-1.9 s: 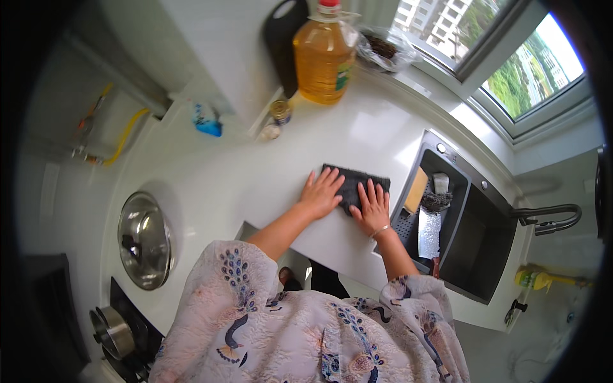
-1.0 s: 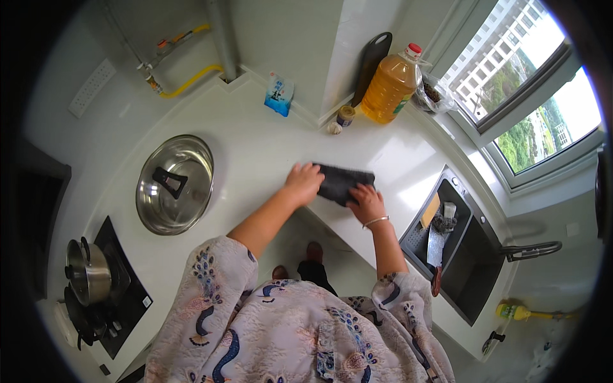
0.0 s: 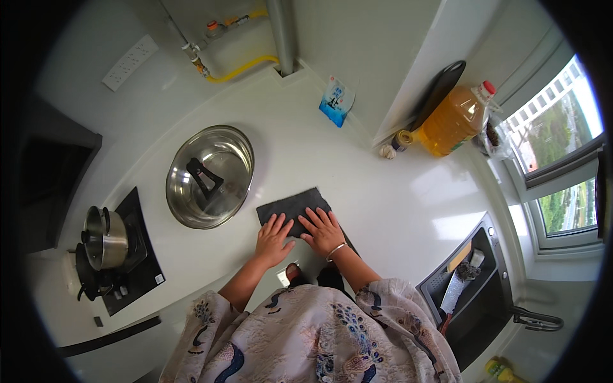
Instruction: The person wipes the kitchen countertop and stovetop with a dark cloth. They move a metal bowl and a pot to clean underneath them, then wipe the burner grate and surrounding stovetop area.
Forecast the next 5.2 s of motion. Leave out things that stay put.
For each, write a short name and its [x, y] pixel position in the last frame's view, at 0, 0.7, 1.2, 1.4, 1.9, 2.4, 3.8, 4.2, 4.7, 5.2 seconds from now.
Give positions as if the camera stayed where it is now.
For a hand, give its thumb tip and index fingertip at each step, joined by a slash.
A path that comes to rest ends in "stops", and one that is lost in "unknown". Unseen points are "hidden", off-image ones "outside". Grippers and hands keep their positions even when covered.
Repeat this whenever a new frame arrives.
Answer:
dark gray cloth: [294, 211] [317, 153] [318, 155] [310, 153] [307, 157] [306, 156] [351, 145] [345, 141] [315, 100] [300, 122]
blue and white salt bag: [336, 101] [336, 101] [336, 101] [338, 100] [344, 128] [423, 173] [436, 149] stops
left hand: [293, 244]/[291, 221] [313, 179]/[316, 158] [314, 159]/[310, 156] [306, 156]/[303, 151] [301, 164]/[304, 155] [307, 170]/[305, 154] [344, 154]/[345, 135] [338, 151]/[341, 134] [310, 102]/[311, 88] [295, 132]/[291, 115]
right hand: [303, 237]/[302, 217] [319, 173]/[325, 154] [322, 162]/[325, 162] [341, 123]/[348, 124] [355, 144]/[358, 148] [431, 190]/[432, 187] [342, 171]/[357, 152] [344, 172]/[354, 150] [311, 120]/[320, 107] [303, 148]/[308, 131]

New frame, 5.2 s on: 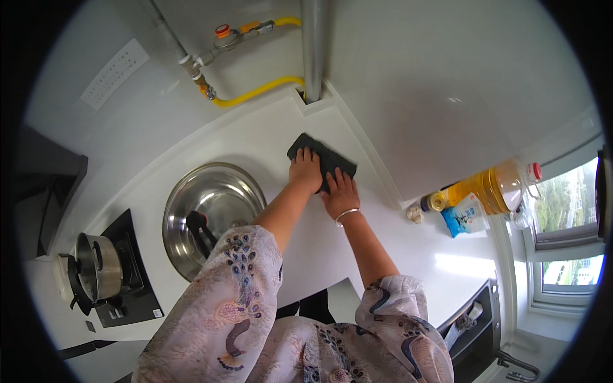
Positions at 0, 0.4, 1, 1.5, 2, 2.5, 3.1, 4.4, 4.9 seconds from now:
dark gray cloth: [322, 162] [322, 251] [330, 246] [327, 225] [316, 206] [318, 201] [307, 213] [328, 127] [292, 135]
steel bowl with black-handled glass lid: [214, 221] [214, 221] [214, 221] [214, 221] [214, 221] [216, 223] [181, 225] [173, 229] [173, 229]
left hand: [315, 172]/[312, 151] [315, 264]/[312, 242] [321, 273]/[320, 249] [320, 254]/[316, 227] [308, 239]/[303, 216] [301, 229]/[274, 206] [249, 247]/[226, 230] [328, 146]/[324, 133] [292, 157]/[285, 144]
right hand: [322, 194]/[330, 173] [324, 280]/[332, 262] [332, 267]/[345, 247] [333, 239]/[343, 214] [319, 234]/[311, 212] [318, 228]/[311, 207] [309, 239]/[302, 220] [337, 140]/[341, 121] [300, 151]/[298, 132]

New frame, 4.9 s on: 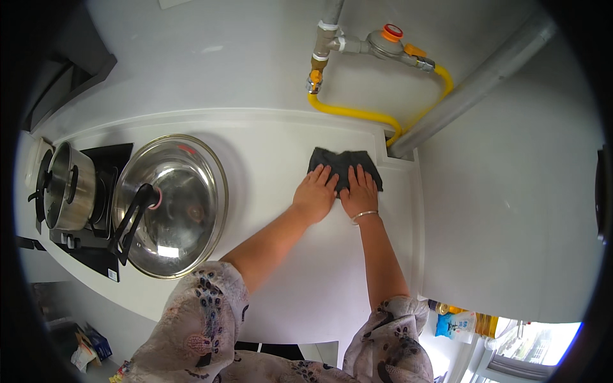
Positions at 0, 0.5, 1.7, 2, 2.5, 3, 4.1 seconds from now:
dark gray cloth: [345, 169] [326, 140] [253, 299] [238, 311] [355, 272] [327, 307] [274, 310]
left hand: [334, 194]/[334, 175] [318, 151]/[313, 136] [236, 320]/[237, 305] [227, 336]/[226, 322] [333, 288]/[341, 272] [303, 334]/[313, 314] [251, 333]/[260, 321]
right hand: [344, 190]/[352, 168] [325, 151]/[339, 136] [258, 320]/[262, 301] [246, 330]/[249, 312] [351, 290]/[370, 273] [321, 322]/[338, 305] [281, 328]/[282, 313]

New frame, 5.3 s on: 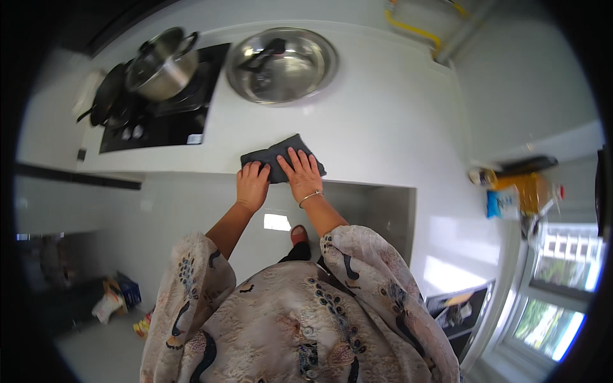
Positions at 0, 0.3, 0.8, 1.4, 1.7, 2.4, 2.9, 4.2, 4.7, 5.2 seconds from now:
dark gray cloth: [282, 161] [352, 166] [368, 163] [396, 170] [413, 196] [381, 230] [362, 199] [360, 117] [345, 148] [360, 162]
left hand: [267, 182]/[269, 166] [337, 186]/[345, 170] [354, 186]/[364, 168] [382, 185]/[392, 169] [396, 200]/[412, 193] [355, 230]/[368, 204] [341, 174]/[342, 177] [300, 116]/[300, 110] [292, 158]/[298, 153] [286, 130]/[291, 119]
right hand: [292, 176]/[280, 157] [362, 184]/[356, 162] [370, 181]/[375, 159] [396, 183]/[406, 164] [407, 217]/[424, 202] [397, 235]/[402, 230] [382, 191]/[376, 192] [419, 104]/[417, 98] [412, 177]/[409, 170] [441, 164]/[441, 161]

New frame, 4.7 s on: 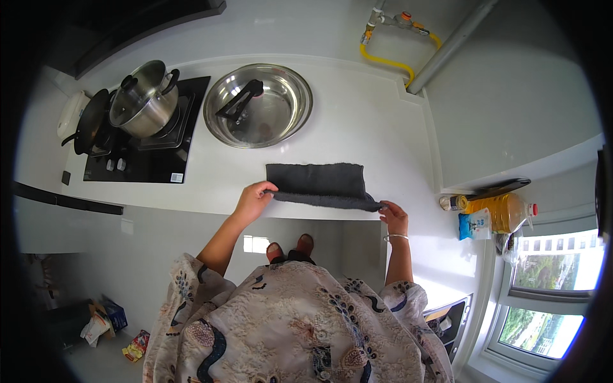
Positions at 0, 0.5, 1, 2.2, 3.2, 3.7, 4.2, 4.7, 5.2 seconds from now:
dark gray cloth: [319, 185] [333, 203] [332, 158] [328, 178] [328, 193] [317, 194] [325, 197] [334, 178] [326, 180]
left hand: [269, 196]/[275, 191] [263, 175]/[268, 164] [266, 167]/[267, 160] [258, 174]/[259, 162] [260, 151]/[267, 153] [305, 183]/[309, 176] [309, 186]/[318, 178] [295, 181]/[299, 168] [281, 196]/[280, 181]
right hand: [384, 208]/[381, 202] [410, 199]/[410, 196] [400, 190]/[398, 184] [396, 182]/[399, 170] [400, 177]/[400, 173] [324, 204]/[323, 183] [351, 191]/[345, 183] [357, 174]/[362, 162] [305, 188]/[318, 171]

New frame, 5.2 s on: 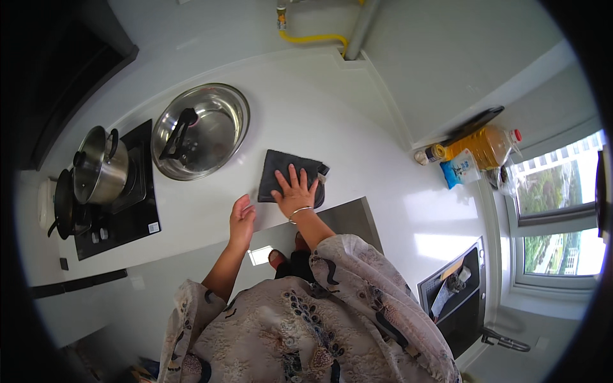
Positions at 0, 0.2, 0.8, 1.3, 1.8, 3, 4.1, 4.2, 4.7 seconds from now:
dark gray cloth: [291, 178] [367, 163] [395, 207] [303, 185] [311, 133] [270, 177] [240, 200] stops
steel bowl with black-handled glass lid: [200, 131] [200, 131] [200, 131] [200, 131] [200, 131] [200, 131] [198, 133] [197, 134] [250, 125]
left hand: [253, 209]/[247, 195] [239, 221]/[235, 209] [232, 220]/[232, 211] [292, 191]/[290, 172] [299, 140]/[295, 123] [262, 201]/[251, 180] [161, 157]/[167, 156] [167, 159]/[167, 156] [218, 147]/[212, 141]
right hand: [274, 193]/[281, 172] [352, 173]/[360, 158] [382, 209]/[391, 197] [304, 197]/[301, 178] [310, 141]/[309, 123] [269, 194]/[261, 170] [254, 122]/[256, 118] [252, 125]/[253, 118] [314, 126]/[311, 117]

